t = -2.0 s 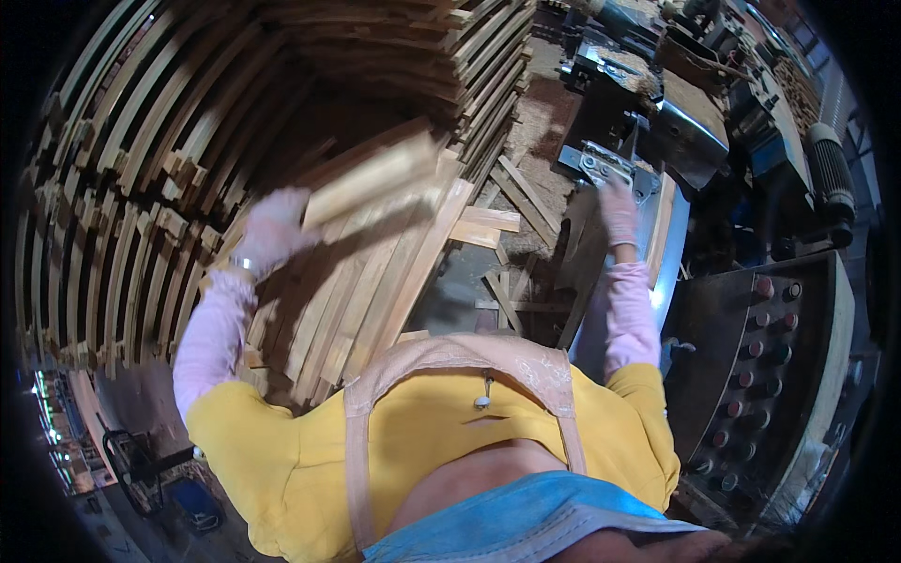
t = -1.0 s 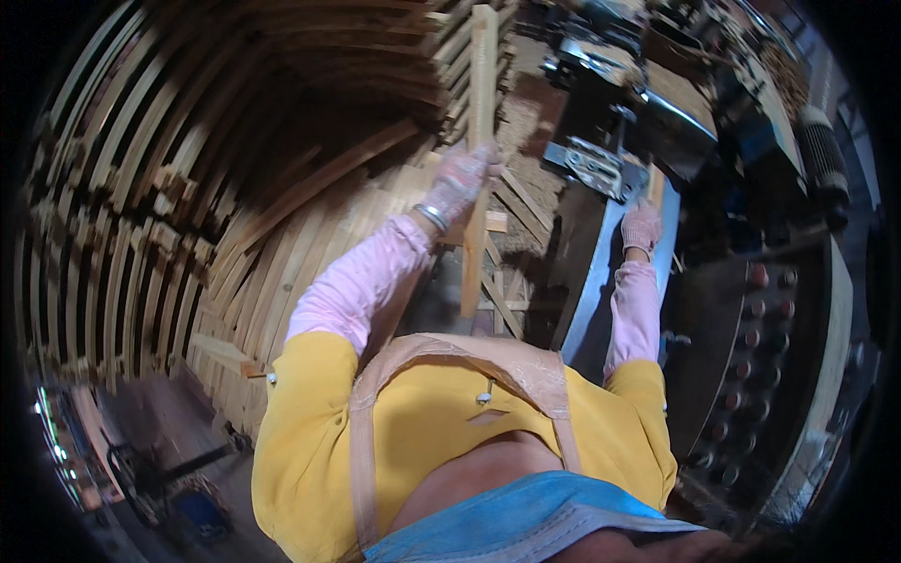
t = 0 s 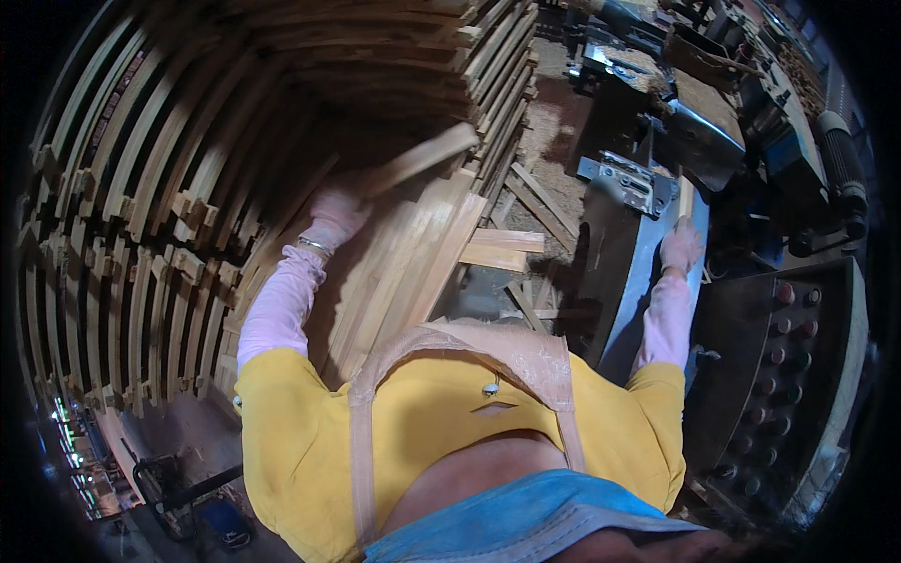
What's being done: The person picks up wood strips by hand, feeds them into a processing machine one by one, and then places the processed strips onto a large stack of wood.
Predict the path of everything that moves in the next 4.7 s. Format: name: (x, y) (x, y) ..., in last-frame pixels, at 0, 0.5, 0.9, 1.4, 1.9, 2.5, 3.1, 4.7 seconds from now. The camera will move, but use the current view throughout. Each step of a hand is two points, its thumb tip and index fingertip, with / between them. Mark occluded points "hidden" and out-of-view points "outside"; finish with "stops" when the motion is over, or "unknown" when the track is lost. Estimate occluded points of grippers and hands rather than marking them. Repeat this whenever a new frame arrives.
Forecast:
wood strip: (394, 170) (591, 245) (681, 240) (689, 212) hidden hidden hidden hidden
wood strip: (439, 267) (451, 238) (439, 237) (577, 216) (682, 227) (693, 201) hidden hidden
wood strip: hidden hidden hidden (416, 250) (425, 228) (634, 209) (683, 217) hidden
wood strip: hidden hidden hidden hidden (405, 225) (632, 195) (712, 204) hidden
wood strip: hidden hidden hidden hidden hidden (423, 245) (423, 245) (661, 338)
left hand: (367, 205)/(365, 176) (460, 265)/(455, 214) (425, 282)/(425, 243) (527, 218)/(506, 183) (398, 284)/(395, 251) (625, 238)/(618, 199) (502, 264)/(498, 224) (586, 271)/(581, 236)
right hand: (672, 229)/(679, 220) (585, 311)/(603, 293) (668, 276)/(676, 268) (562, 269)/(566, 252) (669, 270)/(679, 259) (586, 325)/(626, 304) (674, 265)/(693, 258) (603, 398)/(632, 391)

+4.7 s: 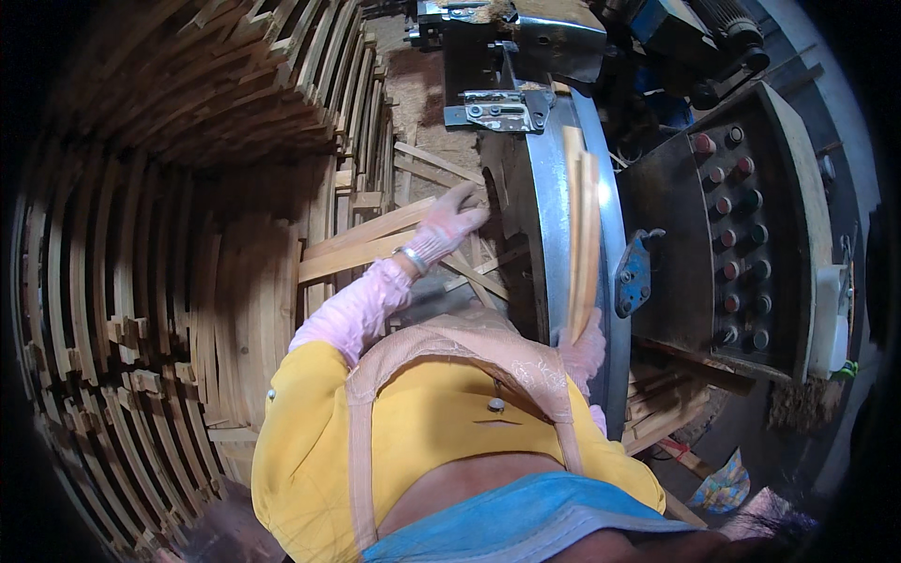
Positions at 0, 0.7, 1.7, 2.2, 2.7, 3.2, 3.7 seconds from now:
wood strip: (586, 242) (565, 178) (561, 113) hidden hidden hidden hidden
wood strip: hidden (292, 279) (397, 168) (570, 170) hidden hidden hidden
wood strip: hidden hidden (396, 159) (597, 164) (571, 144) (574, 145) (567, 121)
wood strip: hidden hidden hidden (275, 311) (278, 277) (284, 240) (420, 141)
left hand: (485, 212)/(469, 181) (317, 302)/(286, 269) (413, 145)/(397, 137) (415, 225)/(397, 206) (293, 316)/(263, 288) (284, 302)/(260, 269) (430, 145)/(409, 131)
right hand: (567, 323)/(593, 303) (570, 242)/(588, 221) (455, 268)/(463, 214) (579, 258)/(604, 239) (569, 228)/(591, 207) (576, 202)/(582, 191) (453, 214)/(449, 191)

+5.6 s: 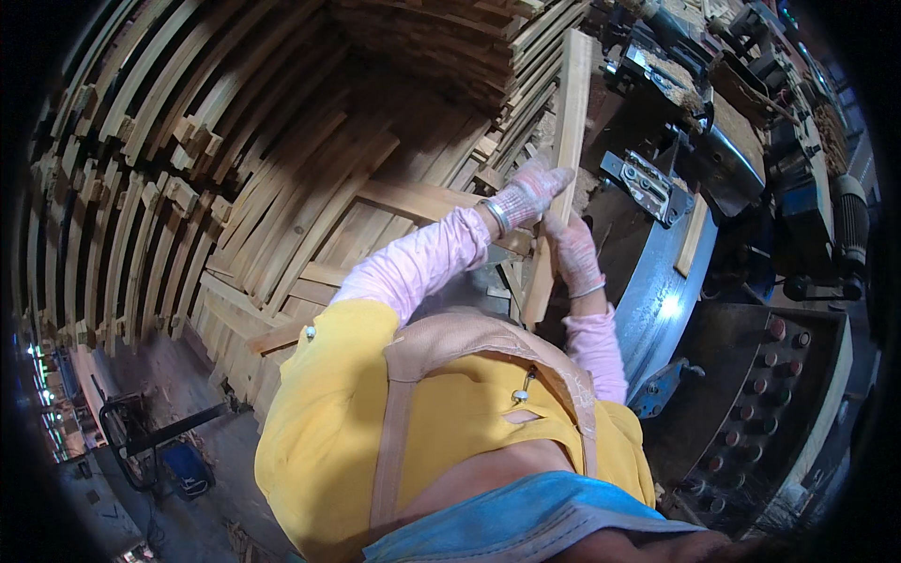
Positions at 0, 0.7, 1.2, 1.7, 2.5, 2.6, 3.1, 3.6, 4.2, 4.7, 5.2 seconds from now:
wood strip: (563, 169) (696, 229) (706, 221) hidden hidden hidden hidden hidden hidden hidden hidden
wood strip: hidden (372, 169) (612, 192) (688, 235) hidden hidden hidden hidden hidden hidden hidden
wood strip: hidden (359, 172) (599, 188) (534, 180) (677, 276) (684, 249) (697, 229) hidden hidden hidden hidden
wood strip: hidden hidden (323, 210) (323, 210) (337, 188) (331, 193) (561, 177) (685, 253) (713, 232) hidden hidden
wood strip: (436, 197) (436, 197) (436, 197) (436, 197) (436, 197) (436, 197) (436, 197) (469, 204) (578, 142) (659, 301) (659, 301)
wood strip: (422, 210) (422, 210) (422, 210) (422, 210) (422, 210) (422, 210) (422, 210) (448, 205) (622, 157) (680, 313) (692, 258)
wood strip: (397, 301) (397, 301) (397, 301) (397, 301) (397, 301) (397, 301) (397, 301) (397, 301) (397, 301) (397, 301) (344, 309)
left hand: (560, 182)/(555, 163) (322, 224)/(329, 187) (582, 193)/(593, 166) (534, 187)/(526, 177) (309, 234)/(307, 199) (306, 237)/(302, 204) (548, 194)/(542, 165) (426, 213)/(443, 190) (621, 133)/(625, 148) (546, 262)/(542, 250) (404, 320)/(413, 292)
right hand: (545, 216)/(544, 204) (679, 257)/(688, 248) (591, 239)/(592, 223) (669, 272)/(680, 264) (643, 336)/(662, 325) (657, 301)/(671, 294) (527, 218)/(524, 207) (656, 302)/(674, 289) (559, 268)/(605, 237) (608, 383)/(635, 389) (646, 319)/(671, 323)

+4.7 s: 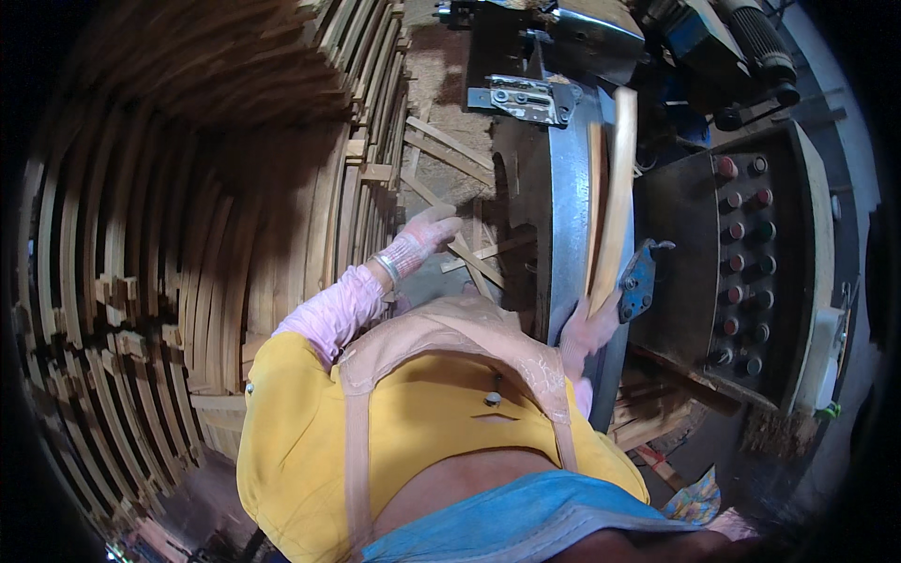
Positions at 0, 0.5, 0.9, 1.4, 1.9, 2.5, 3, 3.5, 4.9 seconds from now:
wood strip: (617, 200) (593, 143) (589, 210) (544, 142) hidden hidden hidden hidden hidden
wood strip: (380, 312) (314, 363) (322, 364) (296, 333) (561, 175) (589, 141) hidden hidden hidden
wood strip: hidden hidden (316, 395) (316, 395) (336, 356) (289, 273) (572, 155) (598, 103) hidden
wood strip: hidden hidden hidden hidden hidden hidden hidden (292, 211) (597, 181)
left hand: (460, 221)/(454, 211) (363, 344)/(357, 315) (326, 386)/(312, 363) (303, 343)/(300, 322) (349, 389)/(340, 367) (314, 311)/(291, 283) (253, 282)/(245, 275) (271, 270)/(257, 237) (231, 281)/(206, 267)
right hand: (586, 299)/(616, 291) (592, 220)/(619, 211) (597, 296)/(616, 293) (560, 148)/(566, 148) (553, 231)/(565, 217) (490, 110)/(491, 103) (568, 227)/(578, 209) (582, 118)/(583, 116) (580, 279)/(599, 261)

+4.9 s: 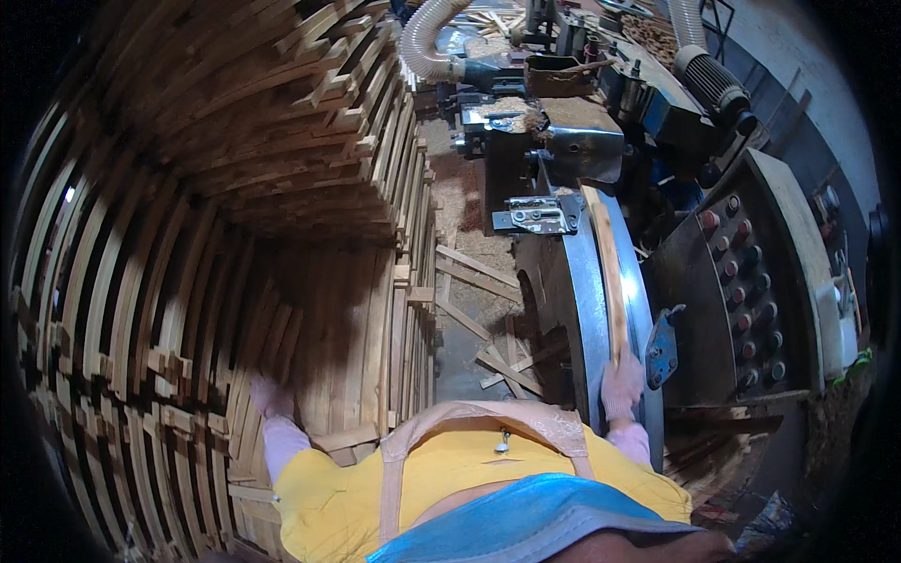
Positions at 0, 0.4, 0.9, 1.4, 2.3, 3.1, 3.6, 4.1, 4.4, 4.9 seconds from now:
wood strip: (610, 274) (606, 254) (596, 217) hidden hidden hidden hidden hidden hidden hidden
wood strip: (286, 349) (283, 346) (299, 360) (444, 259) (603, 229) hidden hidden hidden hidden hidden
wood strip: (272, 345) (269, 343) (284, 353) (431, 244) (481, 277) (624, 197) (613, 316) (599, 232) (602, 225) hidden
wood strip: hidden hidden hidden hidden hidden (271, 374) (277, 349) (267, 350) (268, 349) (399, 266)
wood strip: hidden hidden hidden hidden hidden hidden hidden (258, 339) (260, 341) (387, 266)
left hand: (282, 384)/(259, 367) (283, 386)/(263, 363) (285, 397)/(271, 370) (449, 251)/(441, 222) (479, 250)/(478, 249) (447, 304)/(436, 288) (283, 384)/(257, 368) (263, 395)/(238, 368) (257, 395)/(238, 372) (362, 336)/(347, 287)
right hand: (610, 365)/(624, 345) (612, 308)/(620, 297) (576, 291)/(582, 281) (462, 316)/(461, 293) (540, 280)/(543, 261) (613, 276)/(640, 263) (610, 399)/(631, 381) (606, 280)/(612, 267) (594, 264)/(602, 249) (470, 325)/(475, 297)

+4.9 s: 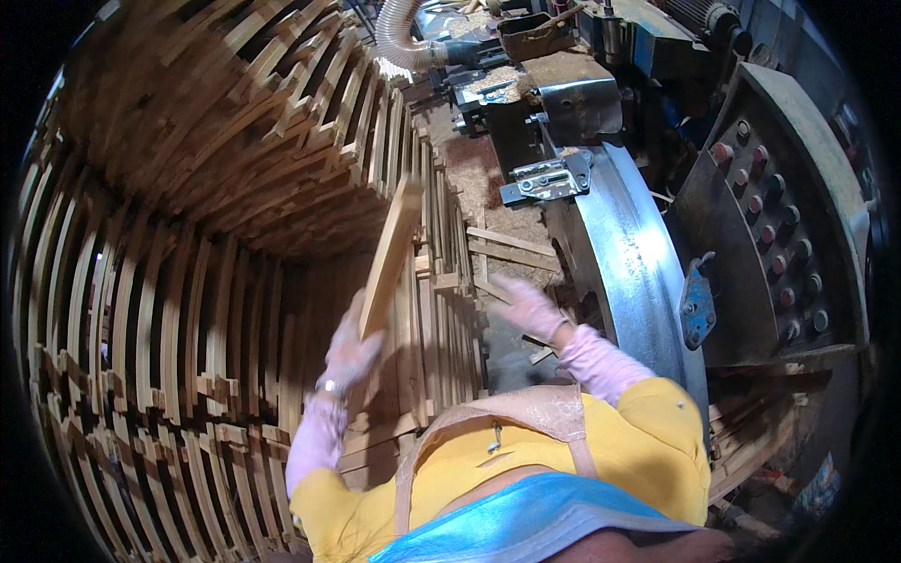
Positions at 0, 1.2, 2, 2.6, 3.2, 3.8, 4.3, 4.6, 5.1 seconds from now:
wood strip: (393, 265) (611, 124) (623, 205) (602, 156) hidden hidden hidden hidden hidden
wood strip: (380, 267) (511, 260) (465, 276) (514, 230) (619, 191) (589, 171) hidden hidden hidden
wood strip: hidden hidden hidden hidden (346, 475) (355, 477) (438, 294) (628, 231) (605, 183)
wood strip: (380, 432) (380, 432) (380, 432) (380, 432) (380, 432) (380, 432) (375, 444) (369, 450) (367, 396)
left hand: (384, 335)/(362, 292) (506, 256)/(510, 249) (457, 270)/(458, 265) (507, 250)/(499, 236) (342, 440)/(324, 453) (357, 482)/(347, 486) (346, 438)/(329, 464) (339, 442)/(325, 468) (333, 388)/(319, 387)
right hand: (492, 306)/(494, 277) (621, 209)/(634, 190) (635, 280)/(644, 256) (565, 330)/(572, 293) (633, 249)/(638, 243) (497, 280)/(491, 270) (532, 341)/(518, 294) (649, 315)/(659, 286) (523, 244)/(522, 231)

